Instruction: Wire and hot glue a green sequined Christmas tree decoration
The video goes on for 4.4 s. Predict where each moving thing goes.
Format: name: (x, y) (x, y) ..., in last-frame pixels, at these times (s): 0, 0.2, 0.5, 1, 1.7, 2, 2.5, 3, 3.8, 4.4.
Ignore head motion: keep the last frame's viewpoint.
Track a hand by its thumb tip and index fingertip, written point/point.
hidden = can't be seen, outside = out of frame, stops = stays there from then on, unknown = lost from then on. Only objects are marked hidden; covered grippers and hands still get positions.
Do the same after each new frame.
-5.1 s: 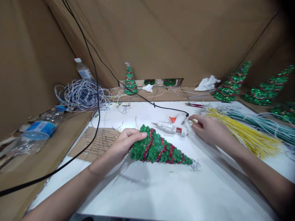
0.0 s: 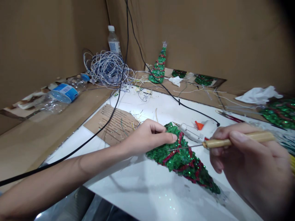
green sequined tree with red garland and loose wires: (182, 157) (182, 157) (182, 155) (185, 157) (192, 167) stops
wooden-handled hook tool: (220, 143) (218, 142) (210, 165) (235, 159) outside hidden hidden hidden hidden hidden
left hand: (179, 137)/(156, 144) (179, 137)/(156, 144) (184, 140)/(161, 147) (183, 138)/(160, 146) (190, 130)/(196, 121) unknown
right hand: (227, 133)/(220, 140) (221, 132)/(215, 139) (218, 155)/(211, 163) (255, 146)/(244, 153) unknown

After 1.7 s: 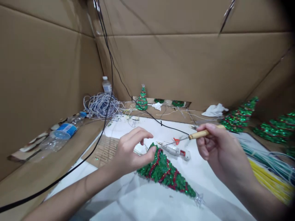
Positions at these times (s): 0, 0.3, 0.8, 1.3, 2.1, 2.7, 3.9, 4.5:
wooden-handled hook tool: (197, 134) (214, 131) (269, 132) (279, 127) (230, 130) (211, 131) (185, 140) (192, 133)
white hot glue gun with orange trigger: (177, 150) (177, 150) (177, 150) (177, 150) (177, 150) (177, 150) (177, 150) (169, 121)
left hand: (154, 147)/(155, 141) (178, 143)/(183, 143) (195, 136)/(205, 141) (189, 130)/(197, 135) (177, 123)/(182, 130) (168, 118)/(172, 120) (137, 104)/(129, 112) (142, 132)/(139, 138)
right hand: (205, 125)/(198, 131) (229, 119)/(217, 126) outside/(270, 124) outside/(284, 121) (241, 132)/(229, 125) (223, 130)/(223, 150) (181, 143)/(179, 140) (180, 135)/(181, 128)

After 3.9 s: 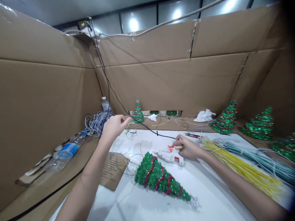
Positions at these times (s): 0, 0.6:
wooden-handled hook tool: (178, 147) (178, 139)
white hot glue gun with orange trigger: (172, 157) (158, 130)
left hand: (130, 119)/(125, 126) (134, 143)/(132, 148)
right hand: (175, 150)/(173, 147) (168, 142)/(170, 136)

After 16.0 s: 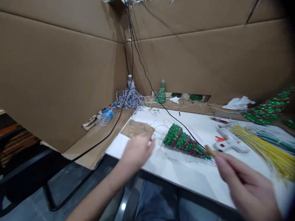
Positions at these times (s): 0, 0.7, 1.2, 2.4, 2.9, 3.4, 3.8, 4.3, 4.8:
wooden-handled hook tool: (210, 152) (149, 153) (150, 155) (158, 158) (159, 159) (155, 156) (153, 154) (152, 151) (147, 149)
small corrugated cardboard piece: (138, 130) (138, 130) (136, 133) (139, 134) (140, 134) (140, 134) stops
left hand: (155, 141)/(153, 144) (127, 137)/(128, 129) stops
right hand: (202, 163)/(197, 154) (153, 157)/(149, 153) (157, 161)/(151, 154) (162, 164)/(158, 156) (164, 166)/(161, 158) (157, 160)/(155, 156) (155, 157)/(154, 156) (154, 154)/(154, 155) (152, 154)/(150, 153)

